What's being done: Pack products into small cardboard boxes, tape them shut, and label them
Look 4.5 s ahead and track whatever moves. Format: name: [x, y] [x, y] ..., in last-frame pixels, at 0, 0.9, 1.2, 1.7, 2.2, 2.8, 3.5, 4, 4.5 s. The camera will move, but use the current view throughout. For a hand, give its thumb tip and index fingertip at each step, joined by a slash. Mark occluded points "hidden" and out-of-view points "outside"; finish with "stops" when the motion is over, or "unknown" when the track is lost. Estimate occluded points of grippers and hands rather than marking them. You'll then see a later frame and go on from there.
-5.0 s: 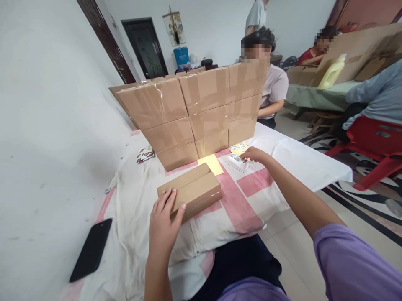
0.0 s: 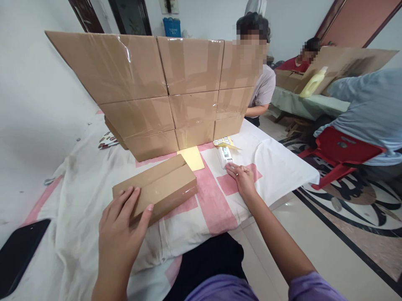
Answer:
brown cardboard box: [156, 187] [152, 190] [150, 191] [148, 192] [148, 191] [150, 190] [156, 191] [150, 189] [150, 190]
strip of clear tape: hidden hidden hidden hidden hidden hidden [219, 165] [146, 175] [144, 180]
right hand: [232, 166]/[241, 175] [229, 172]/[233, 176] [233, 177]/[235, 180] [238, 172]/[240, 174] [228, 166]/[233, 168] [227, 165]/[230, 169] [219, 168]/[220, 167] [153, 186]/[143, 166] [149, 192]/[136, 174]

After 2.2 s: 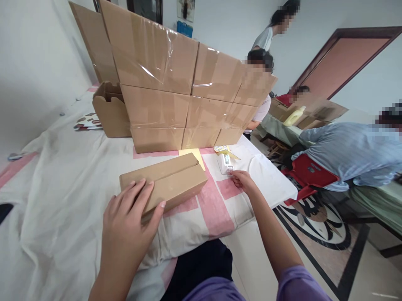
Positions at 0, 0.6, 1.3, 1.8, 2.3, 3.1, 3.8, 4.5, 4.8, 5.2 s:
strip of clear tape: hidden hidden [229, 169] [172, 167] [167, 172] [169, 170] [165, 177] [166, 175] [166, 174] [169, 172]
right hand: [230, 172]/[232, 175] [227, 171]/[229, 176] [231, 172]/[229, 172] [176, 179]/[170, 157] [171, 185]/[158, 165] [172, 180]/[167, 160] [173, 187]/[158, 165] [172, 187]/[163, 165] stops

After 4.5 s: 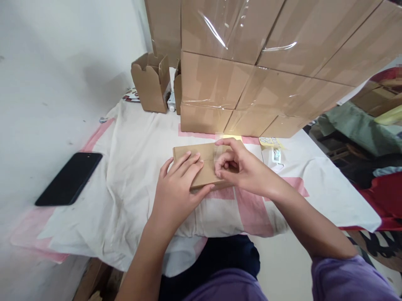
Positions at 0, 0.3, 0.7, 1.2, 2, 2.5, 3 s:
brown cardboard box: [206, 166] [206, 167] [207, 166] [209, 166] [214, 166] stops
left hand: [211, 183]/[204, 165] [211, 184]/[203, 165] [211, 183]/[204, 164] [210, 182]/[204, 165] [210, 182]/[204, 165] [210, 181]/[206, 161] [219, 182]/[224, 165]
right hand: [220, 174]/[214, 148] [220, 173]/[213, 147] [218, 174]/[215, 145] [213, 171]/[208, 141] [206, 145]/[209, 147] [205, 147]/[212, 140] [203, 146]/[214, 142]

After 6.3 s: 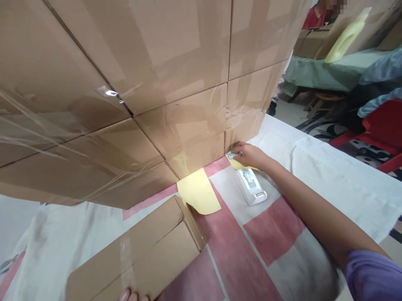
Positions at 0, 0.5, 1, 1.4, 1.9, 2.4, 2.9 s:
strip of clear tape: [126, 261] [126, 261] [126, 279] outside outside outside outside
small blue-edged label sticker: [231, 156] [232, 151] [220, 202] outside outside hidden hidden
right hand: [235, 156]/[232, 155] [232, 151]/[235, 152] [218, 214]/[226, 205] outside outside outside outside/[199, 274]

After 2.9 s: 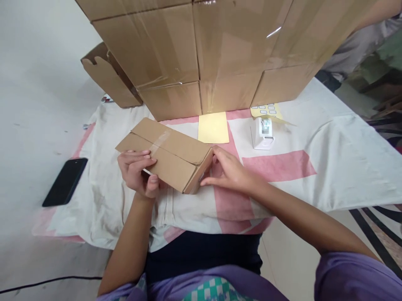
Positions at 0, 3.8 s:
brown cardboard box: [110, 78] [99, 59]
white and brown snack pouch: [107, 99] [105, 90]
left hand: [154, 178]/[151, 162] [106, 82]/[110, 87]
right hand: [201, 178]/[202, 155] [112, 82]/[119, 66]

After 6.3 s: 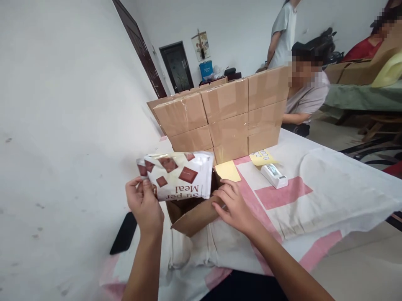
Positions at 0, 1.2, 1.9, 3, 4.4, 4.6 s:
brown cardboard box: [196, 212] [199, 192] [199, 207] [202, 207] stops
white and brown snack pouch: [176, 176] [197, 183] [197, 183] hidden hidden hidden
left hand: [148, 178]/[144, 180] [175, 214]/[174, 198] [177, 237]/[181, 233] [200, 215]/[196, 200] [201, 217]/[194, 202] [200, 217]/[194, 203]
right hand: [216, 201]/[213, 198] [222, 199]/[231, 176] [230, 214]/[226, 203] [281, 168]/[280, 171] [273, 169]/[275, 170] [276, 171]/[276, 174]

